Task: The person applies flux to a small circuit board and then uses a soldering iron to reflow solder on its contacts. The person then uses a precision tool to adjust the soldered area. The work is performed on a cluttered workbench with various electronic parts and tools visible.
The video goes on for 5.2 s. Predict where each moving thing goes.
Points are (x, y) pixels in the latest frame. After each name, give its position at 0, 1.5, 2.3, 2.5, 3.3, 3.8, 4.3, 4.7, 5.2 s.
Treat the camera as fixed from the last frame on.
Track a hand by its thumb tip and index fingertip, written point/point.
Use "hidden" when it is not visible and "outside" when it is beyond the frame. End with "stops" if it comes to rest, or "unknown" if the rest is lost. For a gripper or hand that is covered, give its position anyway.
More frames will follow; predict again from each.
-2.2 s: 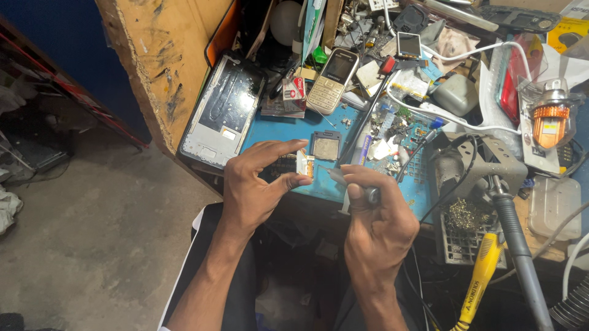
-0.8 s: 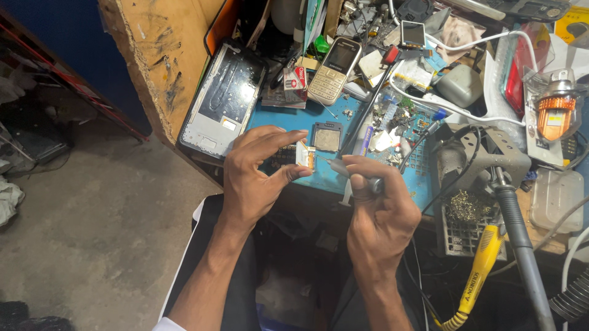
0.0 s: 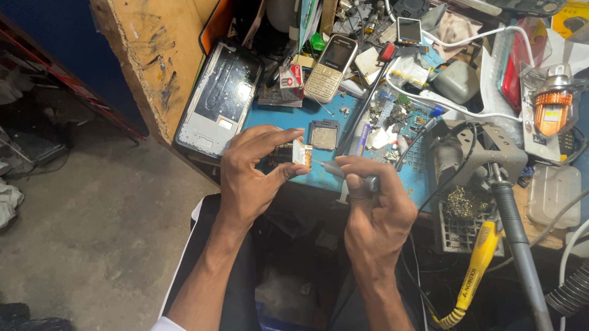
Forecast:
grey pen-shaped precision tool: (350, 176) (371, 176) (374, 176) (377, 177) (390, 177) (379, 173) (372, 161) (369, 152) hidden
left hand: (311, 172)/(299, 130) (312, 175)/(297, 118) (318, 175)/(308, 138) (319, 176)/(309, 139) (313, 175)/(306, 131) (314, 175)/(301, 132) (313, 174)/(301, 132) (314, 175)/(301, 127) (305, 178)/(294, 122)
right hand: (349, 173)/(347, 170) (379, 172)/(375, 168) (386, 172)/(383, 167) (388, 172)/(385, 170) (387, 170)/(389, 165) (359, 171)/(365, 155) (358, 184)/(359, 155) (361, 180)/(359, 156) (357, 175)/(355, 160)

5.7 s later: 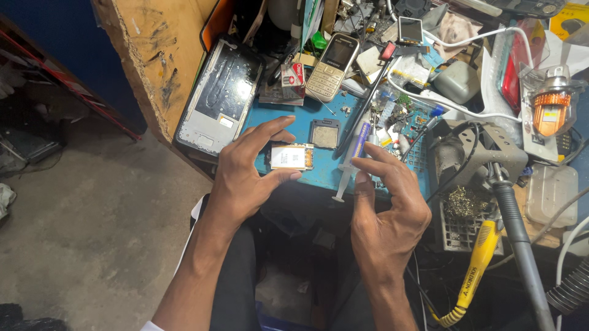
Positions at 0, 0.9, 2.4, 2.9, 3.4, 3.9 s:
small dark square frame with grey centre: (324, 134) (324, 134) (327, 143) (329, 145) (325, 149) (326, 150)
left hand: (301, 176)/(292, 116) (293, 177)/(288, 114) (296, 177)/(276, 112) stops
right hand: (361, 174)/(357, 160) (361, 173)/(357, 157) (319, 159)/(333, 130) (321, 161)/(336, 135) (335, 160)/(335, 145) (325, 175)/(328, 146)

